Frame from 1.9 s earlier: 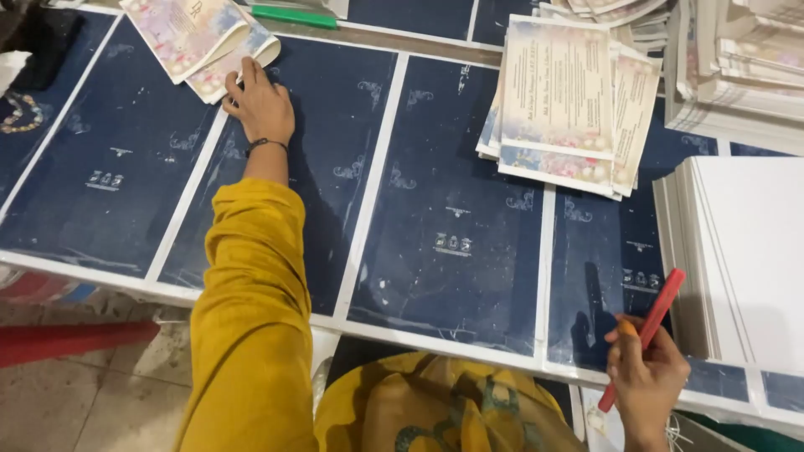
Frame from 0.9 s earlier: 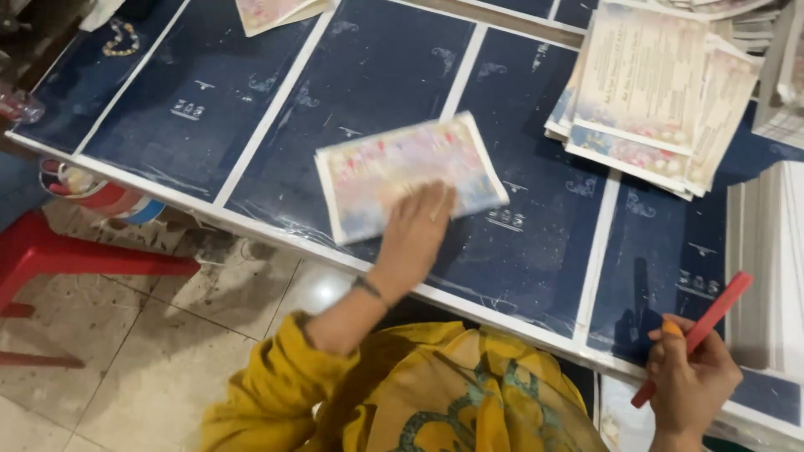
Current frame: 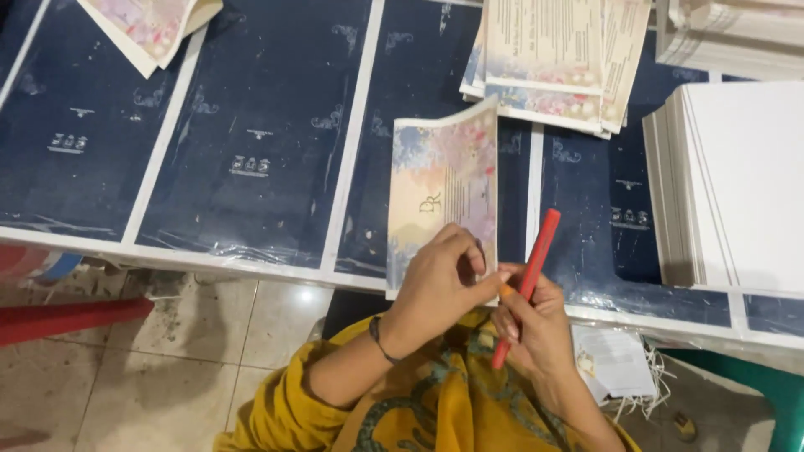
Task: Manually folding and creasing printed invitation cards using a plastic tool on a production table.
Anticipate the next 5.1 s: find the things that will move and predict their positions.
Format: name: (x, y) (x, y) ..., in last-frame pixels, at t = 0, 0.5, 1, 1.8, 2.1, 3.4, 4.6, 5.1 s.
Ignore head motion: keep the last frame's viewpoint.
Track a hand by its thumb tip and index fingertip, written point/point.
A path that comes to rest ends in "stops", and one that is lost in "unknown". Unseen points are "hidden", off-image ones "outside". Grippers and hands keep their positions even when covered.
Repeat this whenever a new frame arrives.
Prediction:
red plastic creasing tool: (526, 286) (531, 284) (551, 270) (589, 293) outside hidden (602, 217) (583, 220)
floral invitation card: (443, 201) (445, 204) (464, 219) (465, 223) (465, 219) (465, 219) (457, 212) (454, 216)
white insert board: (751, 186) (751, 186) (751, 186) (751, 186) (751, 186) hidden (534, 216) (536, 213)
left hand: (504, 274)/(475, 277) (494, 311)/(486, 292) (487, 301)/(483, 301) (342, 293)/(335, 295) (315, 281)/(311, 282) (474, 279)/(476, 245) (456, 279)/(465, 256) (374, 336)/(374, 317)
right hand: (499, 288)/(499, 274) (504, 281)/(502, 275) (513, 292)/(525, 264) (585, 309)/(600, 340) (791, 186)/outside unknown

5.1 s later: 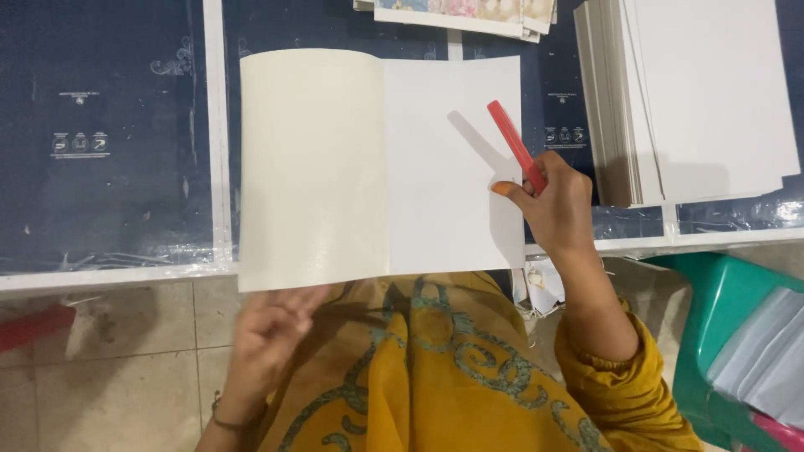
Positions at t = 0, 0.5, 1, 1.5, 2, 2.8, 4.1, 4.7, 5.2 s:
red plastic creasing tool: (519, 149) (509, 171) (467, 216) (404, 248) (364, 226) (549, 176) (569, 182) (474, 220) (474, 231)
floral invitation card: (374, 167) (403, 160) (408, 160) (412, 161) (407, 167) (439, 163) outside stops
floral invitation card: hidden hidden hidden hidden hidden hidden outside (382, 127) (372, 137)
left hand: (305, 323)/(301, 302) (429, 228)/(423, 174) (438, 238)/(425, 179) (453, 312)/(459, 296) (449, 344)/(469, 299) (393, 213)/(375, 169) outside (313, 243)/(313, 225) (426, 253)/(397, 251)
right hand: (500, 189)/(526, 181) (477, 199)/(487, 166) (451, 251)/(457, 198) (378, 225)/(405, 248) (370, 197)/(396, 220) (541, 178)/(526, 162) (542, 196)/(521, 174) (448, 238)/(437, 208) (438, 254)/(432, 230)

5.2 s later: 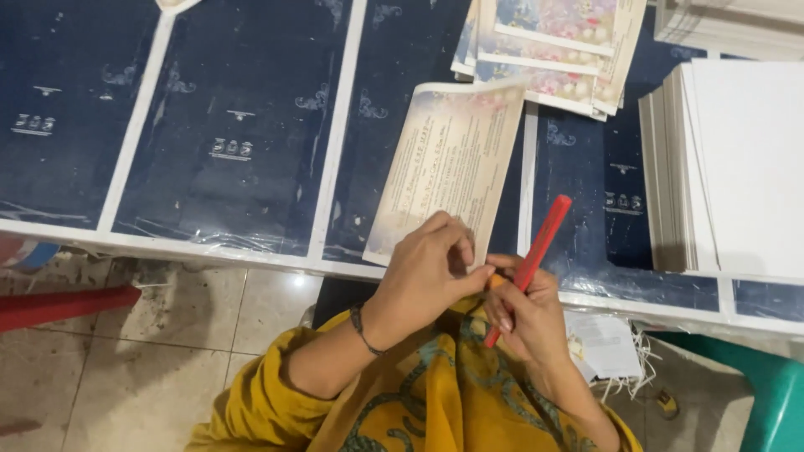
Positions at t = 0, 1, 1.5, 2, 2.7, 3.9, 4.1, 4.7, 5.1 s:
red plastic creasing tool: (529, 267) (610, 240) outside (794, 187) (628, 233) (574, 214) (571, 216) (580, 221) (575, 202)
floral invitation card: (448, 176) (444, 208) (448, 208) (448, 208) (403, 194) (423, 204) (436, 207) (437, 210) (475, 191)
white insert board: (756, 166) (756, 166) (756, 166) (658, 175) (502, 189) (503, 207) (502, 208) (497, 205) hidden
left hand: (491, 272)/(465, 267) (313, 268)/(306, 276) (307, 257)/(295, 260) (460, 273)/(462, 236) (451, 274)/(448, 254) (445, 258)/(451, 237) (446, 243)/(456, 202) (368, 312)/(352, 312) (460, 245)/(469, 217)
right hand: (493, 284)/(491, 261) (609, 275)/(611, 268) (801, 178)/outside unknown

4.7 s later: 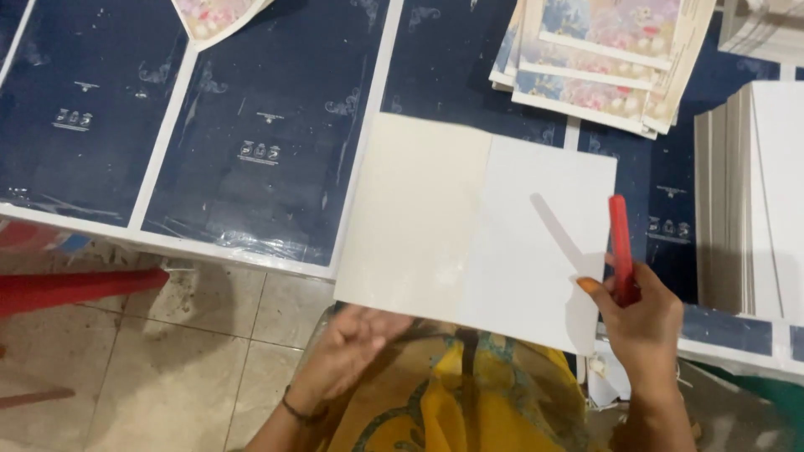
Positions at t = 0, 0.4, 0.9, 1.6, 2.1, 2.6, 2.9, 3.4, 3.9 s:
red plastic creasing tool: (622, 254) (619, 234) (548, 273) (617, 221) (472, 129) (511, 203) (540, 239) (643, 267) (645, 268)
floral invitation card: (467, 231) (515, 215) (514, 215) (505, 223) (494, 225) (496, 232) (506, 232) outside (597, 92)
left hand: (390, 336)/(373, 334) (490, 272)/(502, 243) (520, 297)/(514, 240) (518, 319)/(515, 272) (508, 367)/(537, 334) (435, 266)/(431, 229) (462, 254)/(446, 224) (541, 42)/(543, 1) (360, 18)/outside
right hand: (589, 279)/(606, 274) (572, 252)/(580, 261) (528, 308)/(551, 255) (625, 264)/(617, 226) (482, 128)/(499, 147) (515, 211)/(516, 234) (563, 276)/(551, 240) (650, 255)/(613, 248) (633, 263)/(612, 246)

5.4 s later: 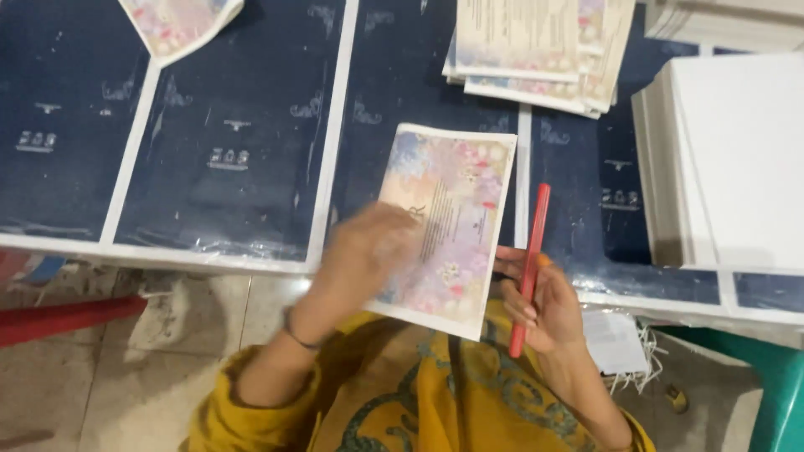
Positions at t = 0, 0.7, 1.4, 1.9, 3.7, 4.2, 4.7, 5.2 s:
red plastic creasing tool: (530, 269) (515, 274) (528, 282) (558, 274) hidden hidden hidden (612, 223)
floral invitation card: (442, 230) (425, 221) (417, 220) (441, 219) (438, 201) (435, 203) (416, 198) (382, 201)
white insert board: (747, 161) (747, 161) (747, 161) (747, 161) (747, 161) (659, 185) (594, 203) (503, 202)
left hand: (404, 244)/(422, 237) (472, 326)/(461, 298) (476, 308)/(470, 272) (464, 290)/(469, 280) (333, 260)/(328, 262) (355, 255)/(349, 254) (468, 284)/(468, 236) (423, 280)/(432, 260)
right hand: (541, 261)/(502, 245) (489, 280)/(486, 259) (482, 301)/(486, 285) (517, 291)/(533, 281) unknown

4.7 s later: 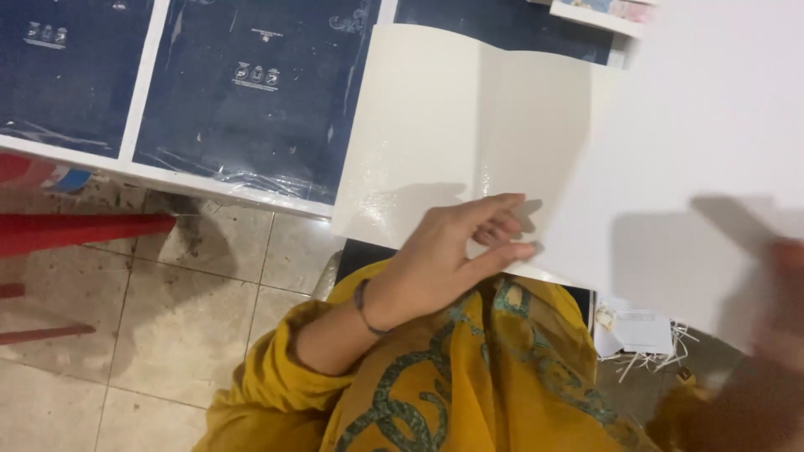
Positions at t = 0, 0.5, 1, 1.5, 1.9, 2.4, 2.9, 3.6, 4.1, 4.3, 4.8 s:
red plastic creasing tool: hidden (703, 200) (666, 181) (634, 181) (614, 171) (582, 226) (647, 173) (447, 158) (499, 202) (567, 205) (709, 190)
floral invitation card: (477, 144) (428, 143) (444, 145) (471, 150) (461, 143) (528, 156) (531, 152) (522, 168) (529, 156) (545, 181) outside
white insert board: (710, 176) (569, 160) (568, 161) (574, 163) (564, 155) hidden hidden hidden hidden hidden hidden
left hand: (527, 255)/(531, 198) (462, 239)/(475, 218) (453, 240)/(478, 212) (475, 265)/(497, 249) (370, 241)/(357, 191) (539, 243)/(538, 187) (539, 249)/(546, 179) (471, 257)/(484, 242) (465, 200)/(451, 163) (489, 194)/(474, 159) outside
right hand: (803, 251)/(706, 208) (621, 212)/(652, 217) (598, 215)/(645, 233) (589, 217)/(625, 216) (573, 214)/(614, 209) (552, 257)/(584, 210) (654, 217)/(659, 204) (502, 167)/(483, 156) (541, 188)/(502, 197) (573, 245)/(583, 232) (697, 209)/(670, 203)

